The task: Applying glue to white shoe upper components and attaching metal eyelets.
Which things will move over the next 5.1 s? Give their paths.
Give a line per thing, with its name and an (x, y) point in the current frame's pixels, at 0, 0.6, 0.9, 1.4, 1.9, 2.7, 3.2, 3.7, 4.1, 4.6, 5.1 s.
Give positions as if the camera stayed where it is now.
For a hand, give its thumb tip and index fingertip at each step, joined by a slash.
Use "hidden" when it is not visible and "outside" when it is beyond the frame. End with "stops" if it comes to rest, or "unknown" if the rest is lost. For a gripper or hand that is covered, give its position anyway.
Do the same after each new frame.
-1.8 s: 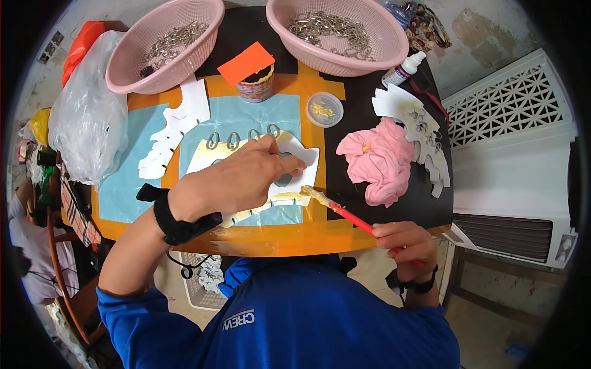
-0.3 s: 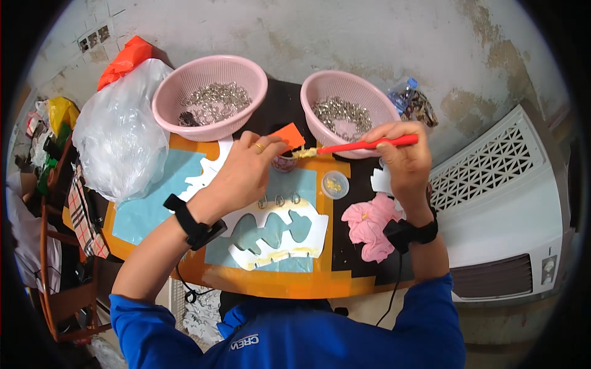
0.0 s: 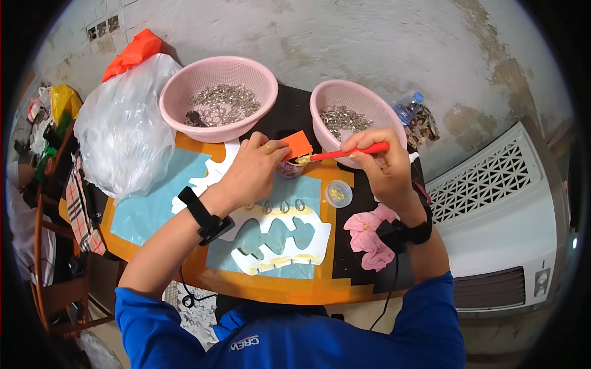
red-handled glue brush: (340, 153) (329, 143) (337, 143) (348, 145) (358, 142) (359, 148) (364, 142) (394, 183) (370, 241) (368, 247) (366, 244)
left hand: (263, 170)/(287, 151) (261, 168)/(289, 154) (263, 169)/(287, 152) (261, 170)/(287, 149) (267, 163)/(285, 144) (258, 161)/(284, 143) (274, 148)/(286, 136) (288, 133)/(287, 134) (287, 242)/(314, 229) (283, 248)/(313, 237) (285, 246)/(315, 234)
right hand: (351, 155)/(359, 143) (337, 132)/(341, 128) (356, 129)/(359, 128) (382, 130)/(382, 129) (400, 131)/(395, 132) (393, 135)/(394, 135) (408, 130)/(399, 129) (436, 170)/(430, 171) (408, 224)/(404, 224) (402, 234)/(402, 231) (407, 226)/(403, 224)

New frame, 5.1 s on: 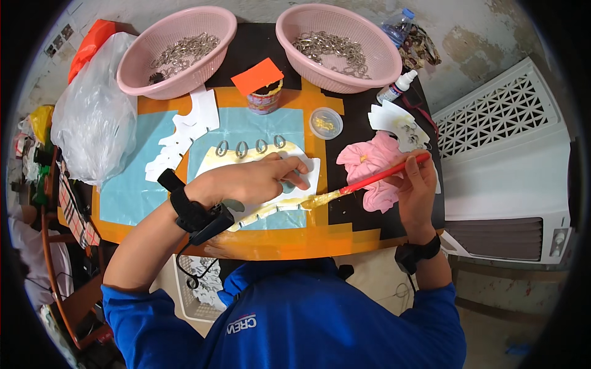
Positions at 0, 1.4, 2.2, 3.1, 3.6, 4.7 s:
red-handled glue brush: (366, 182) (358, 184) (339, 181) (338, 187) (325, 189) (304, 193)
left hand: (269, 193)/(304, 174) (245, 187)/(281, 166) (248, 187)/(280, 167) (244, 196)/(280, 171) (248, 204)/(282, 171) (241, 200)/(274, 167)
right hand: (413, 157)/(408, 155) (407, 162)/(405, 160) (380, 161)/(382, 156) (380, 175)/(387, 168) (363, 176)/(371, 167) (342, 181)/(350, 171)

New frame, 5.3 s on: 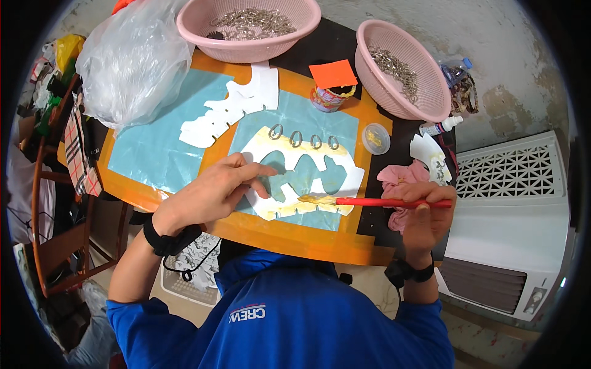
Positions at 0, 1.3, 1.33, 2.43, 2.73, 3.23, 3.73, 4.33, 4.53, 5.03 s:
red-handled glue brush: (373, 202) (336, 208) (338, 209) (378, 208) (379, 206) (395, 209) (404, 211) (399, 207) (404, 213) (407, 221)
right hand: (420, 206)/(426, 197) (379, 218)/(391, 205) (381, 218)/(393, 205) (420, 216)/(427, 208) (418, 209)/(424, 202) (437, 211)/(442, 209) (444, 215)/(449, 212) (436, 210)/(443, 206) (444, 218)/(449, 214) (446, 224)/(451, 218)

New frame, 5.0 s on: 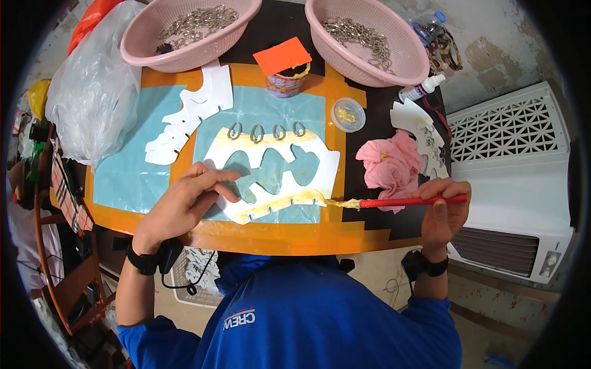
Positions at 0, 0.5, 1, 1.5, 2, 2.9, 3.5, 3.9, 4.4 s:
red-handled glue brush: (395, 202) (409, 204) (361, 195) (345, 206) (343, 213) (348, 186) (416, 146) (401, 133) (383, 133)
left hand: (210, 201)/(238, 176) (210, 201)/(239, 176) (215, 202)/(241, 176) (214, 201)/(241, 176) (216, 201)/(243, 177) (214, 201)/(243, 176) (211, 203)/(237, 177) (215, 204)/(233, 178) (198, 185)/(211, 163)
right hand: (440, 200)/(445, 192) (472, 194)/(469, 188) (407, 200)/(415, 189) (385, 215)/(398, 201) (387, 218)/(400, 205) (419, 184)/(419, 167) (472, 165)/(471, 153) (447, 147)/(446, 141) (422, 148)/(426, 144)

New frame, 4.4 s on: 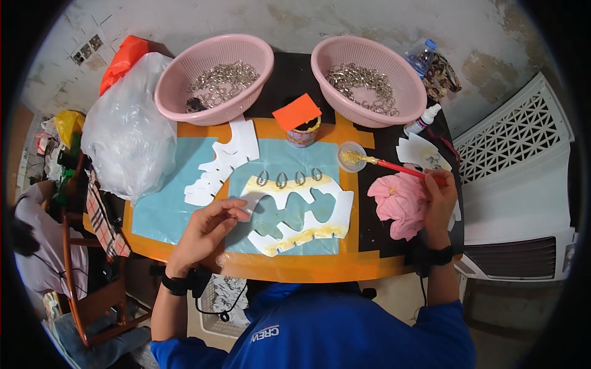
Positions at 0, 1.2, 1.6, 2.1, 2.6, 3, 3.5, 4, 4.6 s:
white notched shoe upper piece: (307, 229) (309, 229) (297, 262) (213, 305) (157, 262) (139, 224) (142, 221) (168, 214) (172, 213)
left hand: (232, 223)/(243, 205) (256, 263)/(265, 252) (288, 315)/(299, 305) (214, 307)/(224, 290) (154, 278)/(163, 268) (136, 231)/(145, 220) (118, 232)/(132, 216) (149, 218)/(154, 212) (152, 217)/(144, 214)
right hand: (429, 176)/(433, 172) (350, 208)/(345, 203) (345, 264)/(341, 250) (242, 315)/(236, 305) (274, 224)/(275, 220) (289, 221)/(287, 218) (195, 161)/(176, 214) (197, 180)/(200, 199) (201, 205)/(212, 202)

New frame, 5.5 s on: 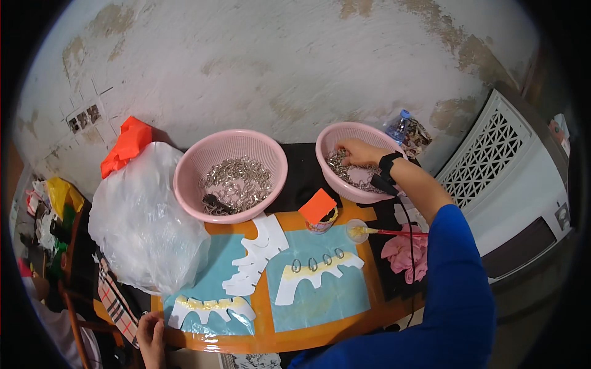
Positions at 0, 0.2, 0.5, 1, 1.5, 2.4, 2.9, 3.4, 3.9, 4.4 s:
oval metal eyelet: hidden hidden hidden (311, 183) (231, 331) (194, 294) stops
left hand: (162, 323)/(160, 315) (164, 331)/(164, 325) (177, 341)/(172, 332) (242, 331)/(233, 315) (222, 334)/(225, 325) (195, 322)/(191, 309) (197, 321)/(192, 303) (194, 320)/(193, 302) (197, 319)/(191, 302) (190, 315)/(190, 303)
right hand: (345, 164)/(335, 150) (339, 169)/(331, 157) (337, 165)/(335, 158) (320, 186)/(315, 181) (236, 333)/(230, 326) (189, 287)/(184, 282) (188, 287)/(183, 281) stops

